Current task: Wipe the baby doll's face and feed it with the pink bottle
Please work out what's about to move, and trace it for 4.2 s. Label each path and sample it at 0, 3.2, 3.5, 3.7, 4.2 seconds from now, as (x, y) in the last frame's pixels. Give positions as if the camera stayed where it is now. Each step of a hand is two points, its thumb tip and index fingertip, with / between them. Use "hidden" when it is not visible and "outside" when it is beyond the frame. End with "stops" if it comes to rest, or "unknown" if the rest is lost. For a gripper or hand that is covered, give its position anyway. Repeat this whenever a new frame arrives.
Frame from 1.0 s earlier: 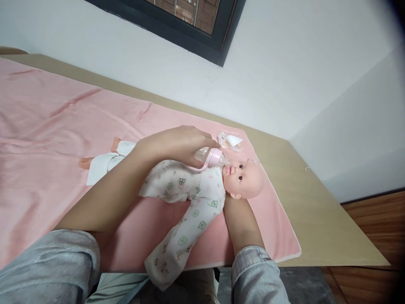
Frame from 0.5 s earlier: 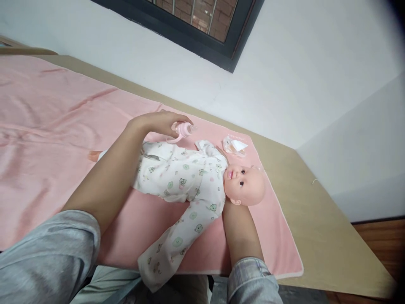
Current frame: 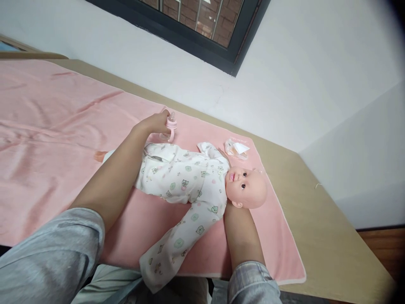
small white wipe: (241, 148) (241, 148) (241, 148) (243, 150) (251, 156)
right hand: (210, 171)/(214, 163) (256, 158)/(245, 153) (252, 157)/(244, 154) (253, 155)/(249, 152) (272, 147)/(265, 153)

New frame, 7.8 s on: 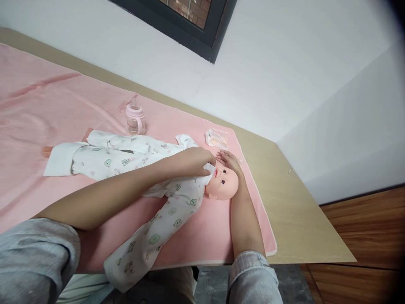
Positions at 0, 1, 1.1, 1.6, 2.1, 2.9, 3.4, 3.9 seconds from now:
small white wipe: (208, 172) (215, 166) (215, 166) (216, 168) (216, 171) (212, 174) stops
left hand: (207, 172)/(204, 173) (211, 163)/(216, 168) (210, 162)/(217, 167) (209, 164)/(219, 170) (209, 166)/(219, 173) (212, 174)/(218, 175) (213, 175)/(213, 177) (211, 173)/(207, 175)

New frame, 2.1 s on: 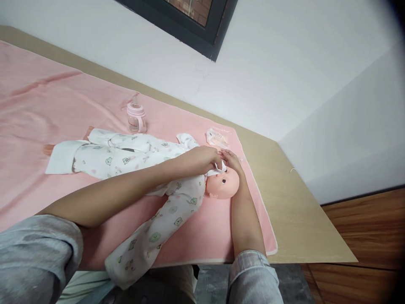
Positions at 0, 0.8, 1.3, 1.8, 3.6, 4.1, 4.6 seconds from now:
left hand: (210, 165)/(220, 171) (212, 173)/(218, 174) (214, 174)/(214, 176) (212, 171)/(208, 174) (219, 168)/(217, 171) (217, 169)/(216, 172) (218, 165)/(215, 168)

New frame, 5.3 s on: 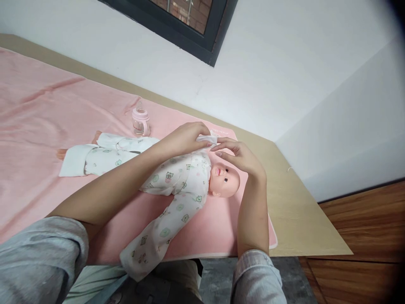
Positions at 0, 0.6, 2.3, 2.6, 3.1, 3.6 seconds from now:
pink baby bottle: (141, 121) hidden (142, 121) (143, 121) (158, 113) (204, 127)
small white wipe: (209, 140) (225, 148) (219, 139) stops
clear plastic bottle cap: hidden hidden (237, 161) (237, 161) (239, 161) (256, 125)
left hand: (211, 143)/(210, 141) (184, 109)/(184, 111) (146, 129)/(141, 118) (144, 129)/(141, 117) (162, 121)/(160, 107) (199, 137)/(206, 108)
right hand: (216, 153)/(210, 150) (230, 148)/(229, 147) (234, 162)/(243, 154) (234, 164)/(245, 155) (235, 163)/(248, 156) (248, 132)/(273, 117)

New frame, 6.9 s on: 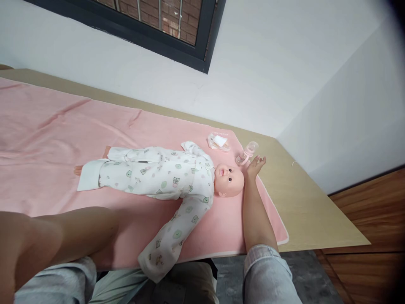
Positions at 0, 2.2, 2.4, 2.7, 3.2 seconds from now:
right hand: (259, 157)/(264, 157) (243, 155)/(256, 150) (241, 155)/(256, 151) unknown

